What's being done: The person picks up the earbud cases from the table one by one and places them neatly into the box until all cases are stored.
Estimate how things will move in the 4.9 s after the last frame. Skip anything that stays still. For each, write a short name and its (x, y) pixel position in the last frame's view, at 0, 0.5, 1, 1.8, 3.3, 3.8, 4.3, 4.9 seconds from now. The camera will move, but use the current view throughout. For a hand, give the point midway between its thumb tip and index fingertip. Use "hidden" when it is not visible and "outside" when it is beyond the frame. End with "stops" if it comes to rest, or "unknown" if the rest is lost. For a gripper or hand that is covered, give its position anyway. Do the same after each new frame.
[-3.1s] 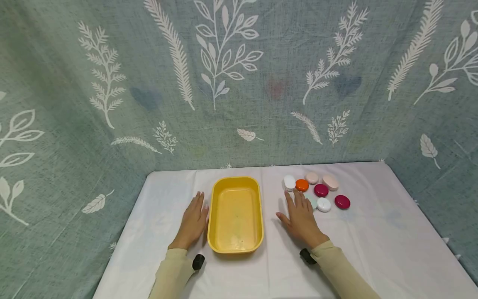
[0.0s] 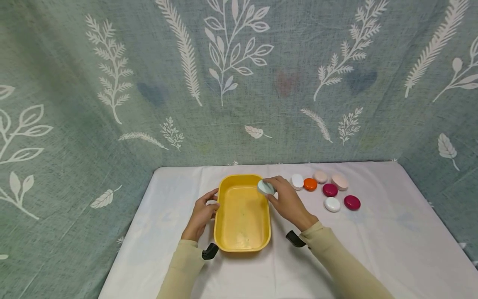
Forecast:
mint green earbud case: (266, 188) (251, 189) (245, 188) (237, 189) (235, 194) stops
right hand: (259, 189) (244, 191) (238, 190) (231, 190) (284, 177) (295, 180) (292, 181) (287, 185)

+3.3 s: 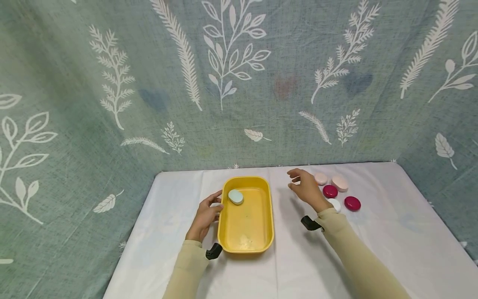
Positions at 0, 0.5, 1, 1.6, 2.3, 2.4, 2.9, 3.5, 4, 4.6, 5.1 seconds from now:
white oblong earbud case: (297, 183) (297, 183) (298, 183) (293, 186) (291, 187) (291, 187) (285, 184) (274, 181) (263, 183) (253, 186) (251, 190)
right hand: (284, 179) (294, 182) (292, 183) (287, 187) (285, 187) (285, 186) (278, 184) (268, 182) (256, 184) (246, 187) (244, 191)

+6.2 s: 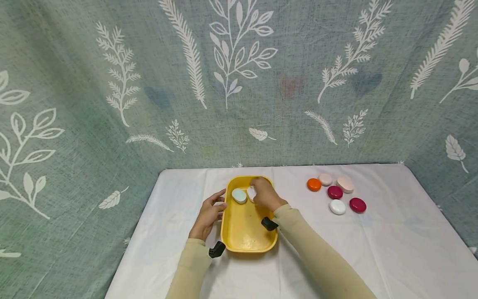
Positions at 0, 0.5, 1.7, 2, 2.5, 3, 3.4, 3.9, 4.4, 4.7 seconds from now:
orange earbud case: (314, 184) (314, 184) (314, 184) (314, 184) (314, 184) (313, 186) (307, 188) (305, 190) (297, 186) (289, 186)
right hand: (247, 193) (256, 185) (304, 185) (308, 185) (310, 187) (307, 187) (301, 190) (298, 191) (291, 187) (282, 187)

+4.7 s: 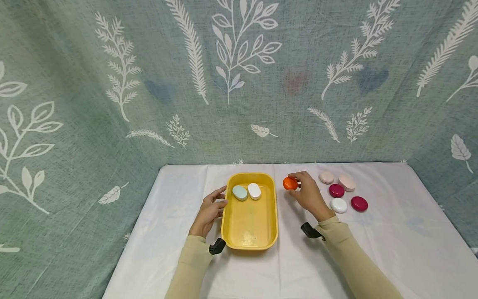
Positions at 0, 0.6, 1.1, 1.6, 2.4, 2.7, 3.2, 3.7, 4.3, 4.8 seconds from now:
orange earbud case: (291, 184) (272, 187) (257, 192) (246, 198) (239, 203) (238, 205) (237, 209) stops
right hand: (284, 184) (263, 189) (249, 193) (238, 201) (231, 206) (230, 206) (244, 201) (283, 194) (321, 200) (337, 205)

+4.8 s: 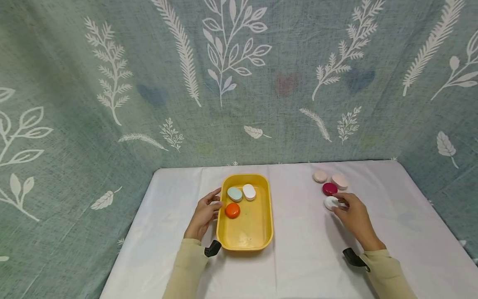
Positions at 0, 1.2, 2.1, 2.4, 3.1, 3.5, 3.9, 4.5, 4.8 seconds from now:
white round earbud case: (332, 203) (331, 204) (318, 203) (310, 201) (291, 195) (282, 193) (273, 192) (263, 191) (258, 193)
right hand: (329, 203) (327, 207) (312, 204) (304, 202) (284, 197) (275, 195) (266, 194) (256, 194) (250, 195)

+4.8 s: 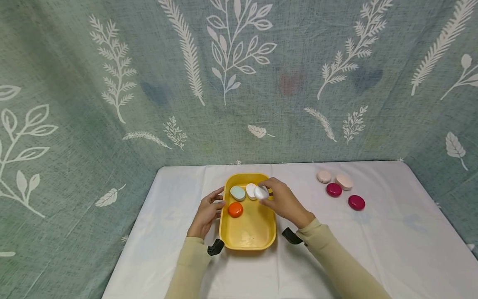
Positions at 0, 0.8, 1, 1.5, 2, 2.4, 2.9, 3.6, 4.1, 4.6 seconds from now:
white round earbud case: (261, 193) (254, 197) (252, 199) (251, 203) (250, 204) (251, 208) stops
right hand: (253, 195) (246, 200) (245, 202) (243, 206) (242, 206) (244, 203) (264, 191) (313, 191) (333, 196) (350, 200)

